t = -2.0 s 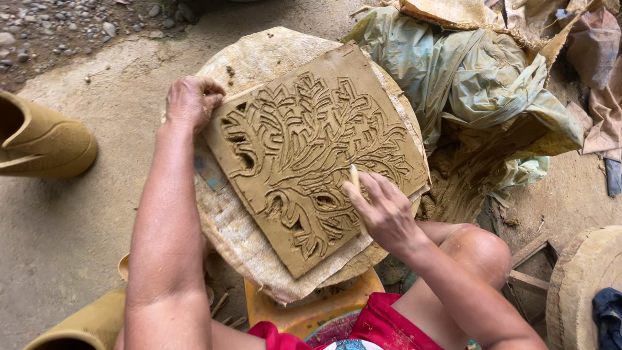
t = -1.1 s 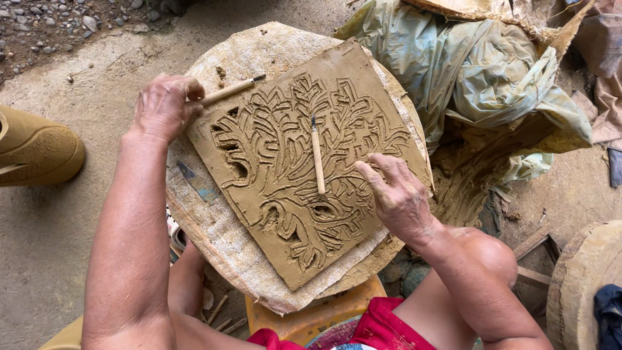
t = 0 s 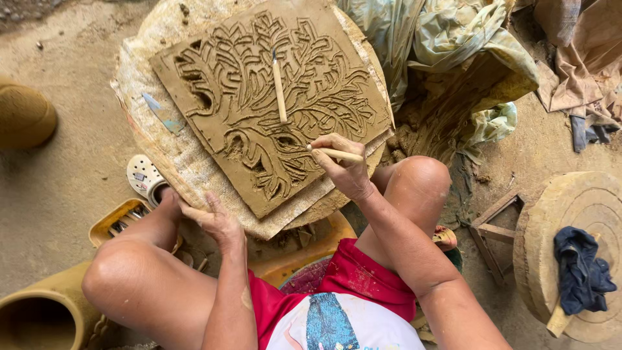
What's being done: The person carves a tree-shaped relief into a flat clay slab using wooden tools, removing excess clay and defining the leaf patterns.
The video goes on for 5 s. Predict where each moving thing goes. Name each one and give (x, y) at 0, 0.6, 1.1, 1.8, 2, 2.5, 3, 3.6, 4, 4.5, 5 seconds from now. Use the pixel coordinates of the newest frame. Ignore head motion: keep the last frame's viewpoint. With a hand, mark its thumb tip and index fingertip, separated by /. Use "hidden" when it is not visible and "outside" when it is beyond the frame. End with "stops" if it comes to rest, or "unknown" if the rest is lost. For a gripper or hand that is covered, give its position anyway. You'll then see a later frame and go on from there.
slim wooden carving tool: (336, 154) (321, 144) (314, 141) (312, 143) (311, 143) (310, 142) (310, 143) (312, 144) (321, 150) (333, 226) (376, 168)
left hand: (209, 192)/(177, 196) (213, 190)/(177, 194) (214, 188)/(178, 195) (214, 188)/(177, 193) (214, 188)/(177, 193) (214, 189)/(178, 193) (215, 188)/(178, 194) (211, 187)/(175, 191) (209, 190)/(172, 195) (301, 227)/(296, 220) (224, 211)/(227, 212)
right hand: (316, 151)/(314, 147) (302, 142)/(305, 143) (297, 137)/(301, 143) (308, 137)/(300, 143) (305, 136)/(300, 138) (304, 137)/(299, 138) (304, 138)/(298, 139) (308, 140)/(303, 138) (318, 141)/(312, 144) (318, 241)/(311, 228) (349, 175)/(343, 167)

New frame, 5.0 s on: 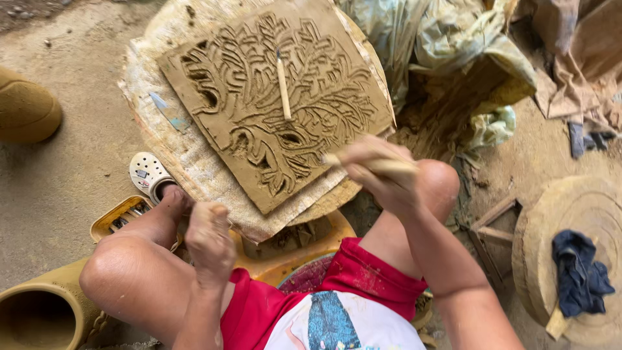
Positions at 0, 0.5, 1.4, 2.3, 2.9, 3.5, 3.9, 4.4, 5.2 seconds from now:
slim wooden carving tool: (374, 165) (319, 146) (306, 141) (318, 146) (311, 143) (298, 205) (298, 196) (320, 142) (317, 139)
square clay slab with tree relief: (277, 100) (277, 100) (277, 100) (266, 100) (264, 99) stops
round turntable covered with woven sack: (259, 111) (259, 111) (259, 111) (245, 114) (243, 113) stops
left hand: (222, 211)/(226, 213) (213, 204)/(207, 204) (219, 204)/(213, 206) (225, 206)/(222, 209) (232, 206)/(229, 213) (260, 213)/(269, 203) (273, 222)/(277, 227) (239, 210)/(243, 218) (253, 212)/(255, 215)
right hand: (348, 173)/(341, 166) (305, 144)/(306, 145) (293, 136)/(294, 143) (303, 139)/(310, 149) (295, 138)/(303, 148) (284, 220)/(280, 214) (285, 210)/(286, 205) (306, 136)/(308, 142) (302, 134)/(308, 144)

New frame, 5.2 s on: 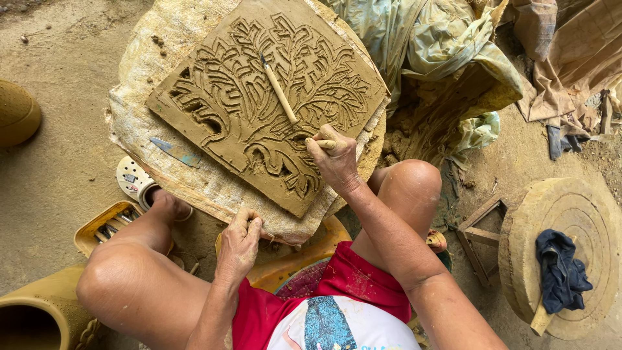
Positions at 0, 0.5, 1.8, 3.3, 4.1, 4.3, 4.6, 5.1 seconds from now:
slim wooden carving tool: (323, 144) (348, 136) (339, 185) (402, 202) (397, 207) (381, 225) (371, 225) (373, 225)
square clay slab with tree relief: (270, 101) (270, 100) (276, 98) (299, 118) (289, 118) (287, 122) (287, 122) (284, 116)
round turntable covered with woven sack: (250, 115) (250, 113) (256, 111) (283, 137) (275, 139) stops
left hand: (259, 218)/(259, 221) (257, 217)/(264, 224) (266, 219)/(271, 217) (308, 258)/(279, 237) (269, 248)/(235, 234) (280, 247)/(281, 248) (273, 247)/(268, 243) (306, 262)/(281, 241)
right hand: (308, 138)/(313, 149) (341, 127)/(340, 137) (334, 190)/(331, 190) (410, 199)/(399, 193) (404, 202)/(391, 197) (382, 215)/(373, 217) (371, 218)/(363, 218) (371, 218)/(364, 216)

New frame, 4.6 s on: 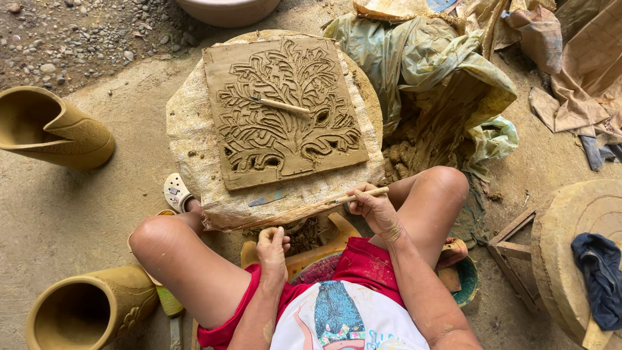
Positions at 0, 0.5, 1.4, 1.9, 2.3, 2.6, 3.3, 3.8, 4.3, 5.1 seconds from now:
thick wooden carving tool with dark metal tip: (283, 106) (283, 106) (283, 106) (283, 106) (283, 106) (283, 106) (283, 106) (283, 106) (269, 112) (357, 106)
slim wooden carving tool: (358, 195) (359, 196) (360, 193) (358, 194) (360, 187) (367, 184) (302, 150) (266, 94) stops
left hand: (282, 227)/(280, 227) (305, 232)/(289, 222) (267, 218)/(253, 209) (280, 229)/(257, 219) (273, 215)/(227, 197) (260, 213)/(228, 168) (218, 192)/(218, 191) (228, 191)/(223, 181) (228, 185)/(220, 175) (232, 191)/(222, 180)
right hand: (358, 191)/(353, 193) (359, 191)/(353, 191) (361, 189)/(355, 188) (359, 190)/(353, 188) (366, 183)/(357, 181) (367, 182)/(361, 176) (308, 163)/(299, 153) (280, 90)/(280, 87) (279, 102)/(279, 102) (356, 106)/(353, 94)

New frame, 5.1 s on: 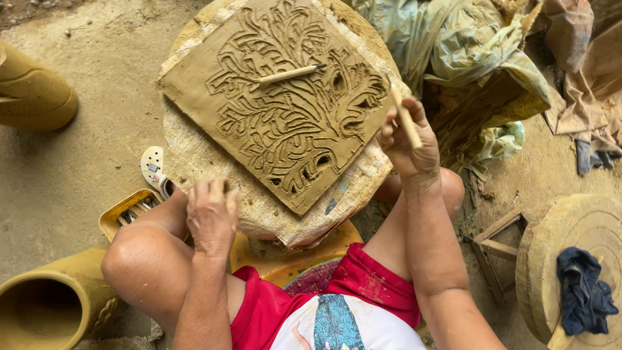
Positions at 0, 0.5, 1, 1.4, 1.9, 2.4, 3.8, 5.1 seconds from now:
thick wooden carving tool with dark metal tip: (405, 119) (409, 127) (415, 135) (433, 134) (423, 132) (417, 136) (396, 147) (359, 152)
square clay slab with tree relief: (282, 99) (280, 97) (282, 99) (283, 102) (289, 103) (283, 98) (290, 110) (285, 111)
round turntable covered with woven sack: (282, 119) (282, 117) (283, 117) (282, 121) (290, 122) (286, 120) (294, 132) (289, 128)
left hand: (236, 195)/(224, 181) (231, 192)/(206, 171) (243, 200)/(238, 190) (238, 213)/(211, 182) (237, 208)/(205, 168) (222, 182)/(180, 161) (248, 204)/(233, 190) (241, 208)/(212, 184)
right hand: (407, 121)/(405, 104) (395, 127)/(393, 118) (399, 120)/(393, 113) (424, 120)/(408, 113) (426, 127)/(403, 114) (401, 124)/(395, 119) (376, 135)/(375, 133) (332, 161)/(335, 159)

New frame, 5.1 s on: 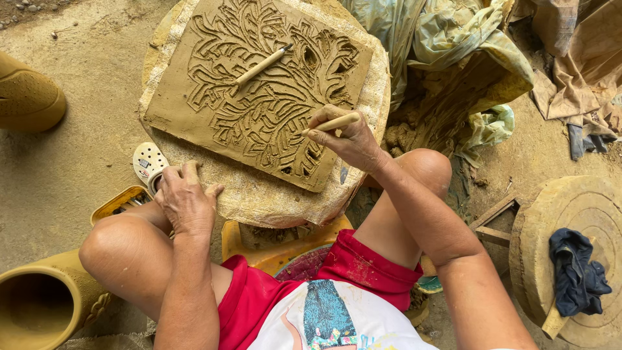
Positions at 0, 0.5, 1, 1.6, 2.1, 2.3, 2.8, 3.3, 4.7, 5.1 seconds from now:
thick wooden carving tool with dark metal tip: (332, 123) (334, 123) (333, 125) (324, 130) (323, 132) (323, 131) (323, 131) (323, 129) (347, 142) (347, 144)
left hand: (224, 188)/(193, 164) (227, 189)/(186, 164) (234, 190)/(192, 154) (240, 190)/(195, 155) (240, 191)/(194, 156) (239, 190)/(194, 154) (240, 191)/(194, 155) (240, 191)/(196, 157) (240, 202)/(217, 179) (238, 208)/(223, 183)
right hand: (308, 135)/(311, 134) (313, 127)/(312, 126) (315, 131)/(320, 132) (314, 136)/(317, 135) (311, 138)/(318, 138) (311, 138)/(317, 138) (312, 138)/(315, 136) (314, 137)/(317, 134) (336, 136)/(339, 143) (335, 135)/(340, 144)

